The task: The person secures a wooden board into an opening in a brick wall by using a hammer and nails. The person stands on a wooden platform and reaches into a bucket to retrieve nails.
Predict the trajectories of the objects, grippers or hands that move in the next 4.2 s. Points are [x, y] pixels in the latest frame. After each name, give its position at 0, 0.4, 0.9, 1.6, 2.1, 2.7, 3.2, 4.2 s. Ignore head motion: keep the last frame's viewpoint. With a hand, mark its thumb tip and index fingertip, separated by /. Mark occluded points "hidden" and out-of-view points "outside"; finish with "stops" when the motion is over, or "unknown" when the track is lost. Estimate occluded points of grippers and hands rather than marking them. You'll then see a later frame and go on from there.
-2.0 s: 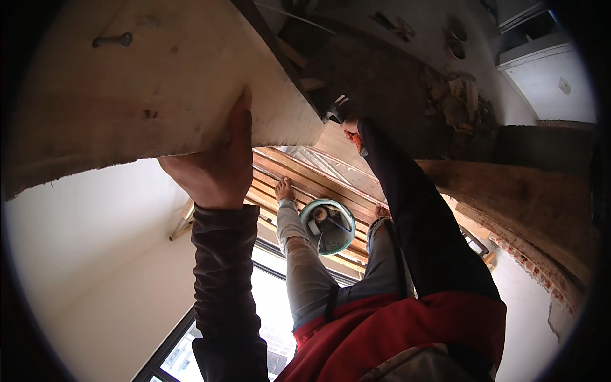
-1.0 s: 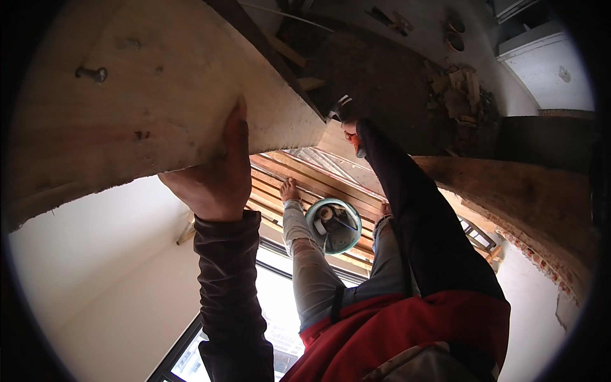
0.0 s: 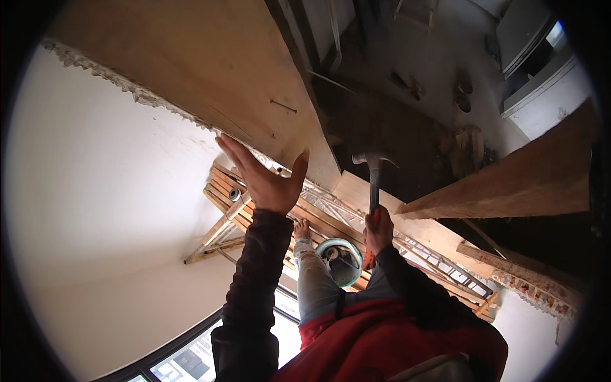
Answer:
claw hammer with orange and black handle: [374, 193] [370, 207] [312, 199] [341, 216] [308, 181] [308, 185] [349, 212] [348, 220]
left hand: [300, 158]/[234, 134] [253, 48]/[137, 48] [251, 53]/[166, 51] [251, 54]/[165, 53] [252, 55]/[170, 49] [254, 50]/[173, 45] [248, 55]/[167, 52] [242, 59]/[166, 60]
right hand: [369, 216]/[372, 215] [334, 240]/[343, 239] [256, 230]/[270, 227] [262, 223]/[276, 222] [266, 222]/[275, 217] [265, 224]/[276, 222] [281, 229]/[295, 232] [277, 228]/[286, 230]

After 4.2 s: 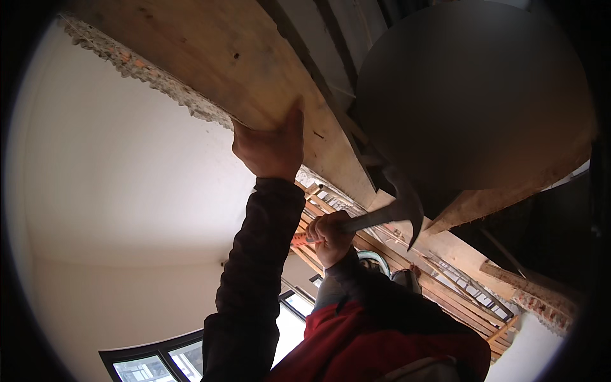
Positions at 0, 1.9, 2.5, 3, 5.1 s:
claw hammer with orange and black handle: [370, 220] [441, 260] [441, 255] [461, 275] [409, 285]
left hand: [300, 103]/[248, 97] [276, 100]/[193, 89] [177, 23]/[113, 19] [182, 26]/[103, 55] [373, 274]/[376, 273]
right hand: [316, 222]/[323, 223] [443, 280]/[449, 281] [440, 278]/[439, 278] [465, 287]/[461, 287] [408, 290]/[410, 293]

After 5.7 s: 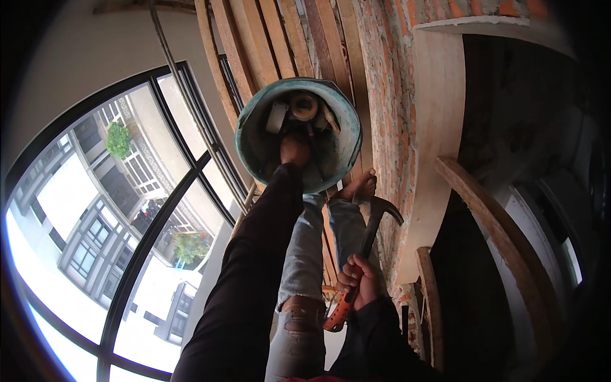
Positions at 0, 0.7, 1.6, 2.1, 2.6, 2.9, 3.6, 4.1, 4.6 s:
claw hammer with orange and black handle: [367, 246] [369, 247] [430, 278] hidden hidden hidden hidden hidden hidden
metal nail: hidden hidden [346, 268] outside hidden hidden hidden hidden hidden
left hand: [308, 137]/[305, 136] [304, 155]/[304, 153] [338, 269]/[338, 269] outside unknown
right hand: [357, 255]/[356, 266] [358, 255]/[359, 266] [360, 327]/[381, 315] outside unknown

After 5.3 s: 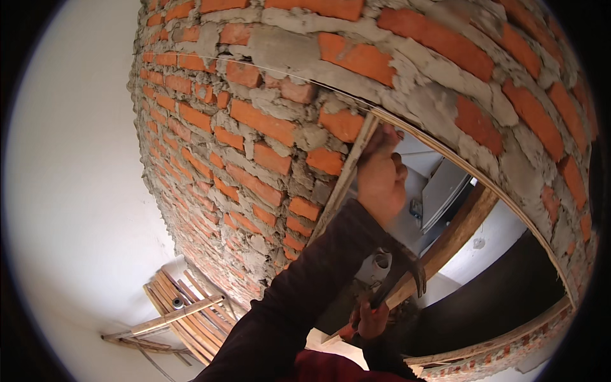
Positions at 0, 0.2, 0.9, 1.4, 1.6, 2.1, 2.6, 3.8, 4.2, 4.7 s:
claw hammer with orange and black handle: [387, 286] [399, 260] [414, 255] [423, 261] [420, 262] [414, 265] [407, 270] [386, 255] [370, 242] [380, 251]
left hand: [387, 129]/[391, 128] [382, 128]/[384, 125] [384, 163]/[386, 160] [394, 167]/[396, 167] [392, 171]/[396, 172] [392, 166]/[398, 166] [374, 181]/[376, 183] [355, 183]/[359, 188] [346, 179]/[351, 185] [345, 180]/[349, 182]
right hand: [364, 299]/[362, 305] [377, 276]/[366, 280] [401, 267]/[384, 272] [410, 272]/[397, 282] [404, 271]/[391, 282] [402, 274]/[388, 283] [395, 282]/[383, 289] [368, 266]/[357, 268] [353, 254]/[345, 263] [362, 253]/[351, 262]

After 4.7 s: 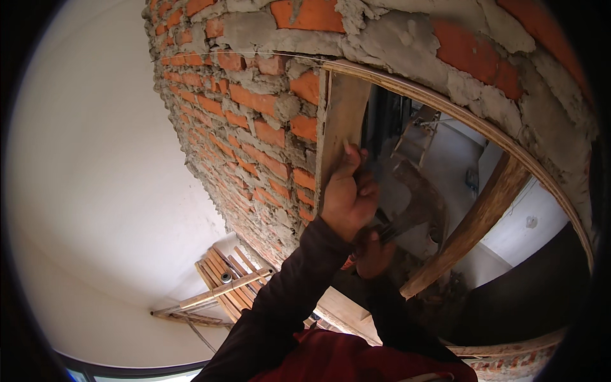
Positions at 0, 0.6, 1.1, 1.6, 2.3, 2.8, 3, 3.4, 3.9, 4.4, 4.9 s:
claw hammer with orange and black handle: [397, 226] [409, 257] [372, 219] [389, 234] [304, 182] [302, 190] [385, 229] [364, 217] [384, 240] [403, 222] [412, 206]
left hand: [347, 148]/[351, 150] [339, 147]/[299, 131] [344, 89]/[284, 52] [339, 89]/[273, 53] [347, 89]/[291, 64] [335, 85]/[298, 62] [339, 91]/[286, 69] [335, 89]/[284, 67] stops
right hand: [375, 229]/[365, 237] [386, 271]/[371, 254] [360, 242]/[344, 240] [371, 242]/[353, 244] [321, 227]/[341, 199] [322, 240]/[340, 216] [358, 260]/[352, 248] [359, 243]/[342, 240] [369, 256]/[347, 251] [401, 244]/[375, 247] [413, 234]/[391, 250]

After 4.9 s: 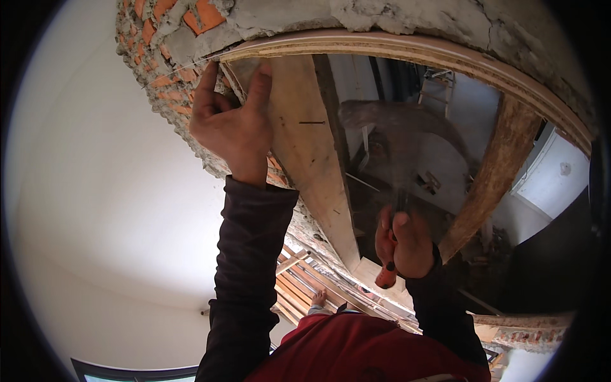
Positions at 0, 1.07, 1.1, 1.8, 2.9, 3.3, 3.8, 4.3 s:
claw hammer with orange and black handle: [402, 177] [407, 203] [414, 207] [389, 206] [363, 195] [371, 198] [380, 222] [344, 182]
right hand: [402, 213]/[386, 231] [388, 223]/[368, 230] [391, 224]/[370, 230] [370, 222]/[354, 231] [342, 215]/[333, 231] [345, 211]/[338, 228] [367, 225]/[345, 232] [332, 206]/[325, 224]

